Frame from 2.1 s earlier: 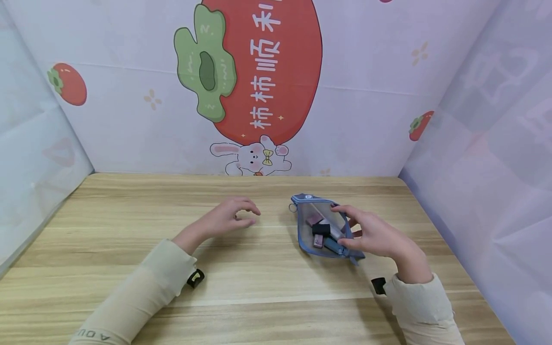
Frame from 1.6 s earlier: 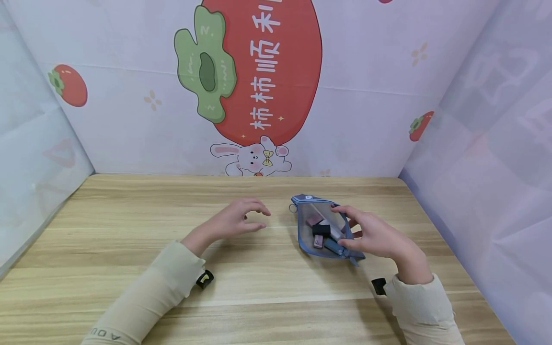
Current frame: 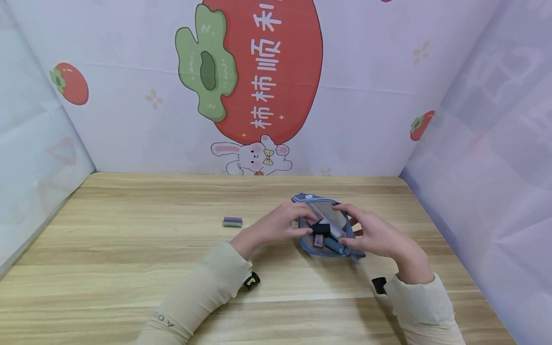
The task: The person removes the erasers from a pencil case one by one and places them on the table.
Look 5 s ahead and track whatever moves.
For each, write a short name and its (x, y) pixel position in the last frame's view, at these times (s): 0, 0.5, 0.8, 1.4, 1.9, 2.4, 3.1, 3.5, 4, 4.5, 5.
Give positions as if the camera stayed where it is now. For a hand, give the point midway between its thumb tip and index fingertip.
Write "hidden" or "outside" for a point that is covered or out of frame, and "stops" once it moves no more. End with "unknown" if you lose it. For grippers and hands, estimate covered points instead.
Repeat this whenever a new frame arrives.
left hand: (315, 228) (328, 230) (332, 229) (329, 229) (325, 227) (325, 230) (324, 235) stops

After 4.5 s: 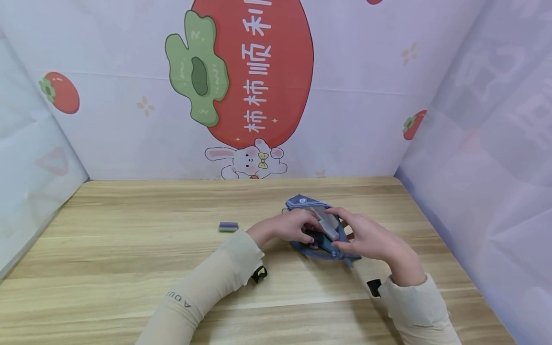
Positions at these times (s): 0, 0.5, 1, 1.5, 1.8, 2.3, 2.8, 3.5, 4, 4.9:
black eraser: (314, 236) (311, 236) (306, 235) (299, 234) (293, 234) (283, 232) (271, 232) (254, 237) (245, 236) (229, 239)
left hand: (320, 237) (318, 238) (312, 239) (303, 238) (298, 237) (287, 235) (275, 235) (258, 241) (250, 241) (234, 242)

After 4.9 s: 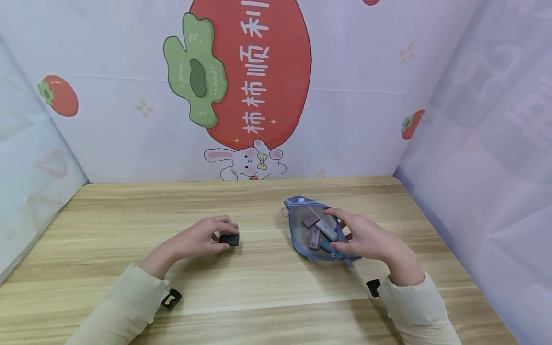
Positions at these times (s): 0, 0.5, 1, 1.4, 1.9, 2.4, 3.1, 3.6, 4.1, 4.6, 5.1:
left hand: (233, 243) (231, 243) (231, 244) (231, 246) (231, 246) (231, 247) (232, 246) (234, 239) (241, 233) (251, 233) (261, 233)

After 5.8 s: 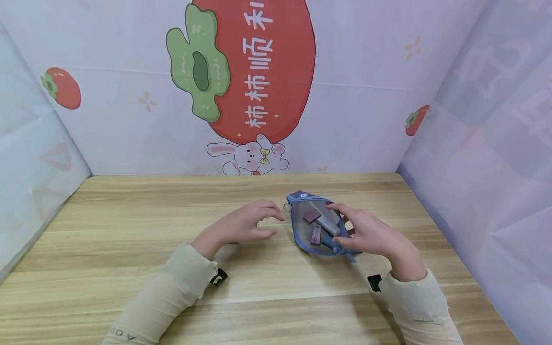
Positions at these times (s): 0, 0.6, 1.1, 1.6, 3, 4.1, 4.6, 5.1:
left hand: (280, 228) (300, 231) (313, 235) (318, 237) (319, 239) (319, 245) stops

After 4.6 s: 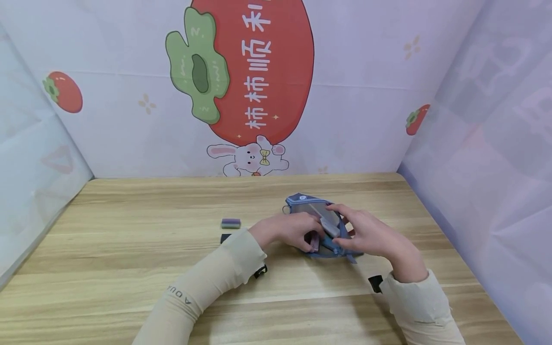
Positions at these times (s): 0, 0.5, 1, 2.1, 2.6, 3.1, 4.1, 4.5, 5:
light pink eraser: (315, 243) (314, 243) (312, 244) (308, 247) (302, 246) (297, 246) (282, 242) (277, 241) (269, 240)
left hand: (319, 246) (319, 246) (317, 248) (313, 250) (307, 249) (301, 249) (287, 246) (281, 245) (272, 244)

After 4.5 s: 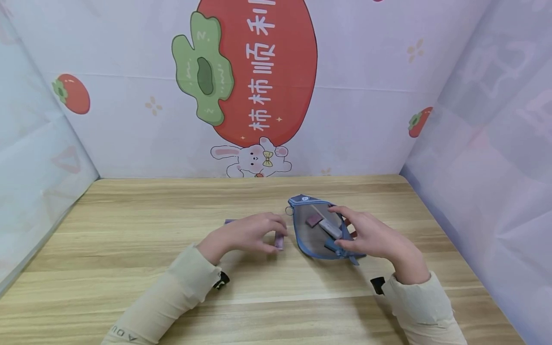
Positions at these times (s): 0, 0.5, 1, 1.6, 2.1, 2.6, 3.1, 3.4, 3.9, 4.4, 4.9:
light pink eraser: (279, 241) (272, 240) (262, 239) (256, 236) (254, 234) stops
left hand: (284, 245) (275, 245) (266, 242) (259, 241) (257, 239) (257, 237) (256, 237) (255, 237) (255, 237) (255, 237) (258, 232)

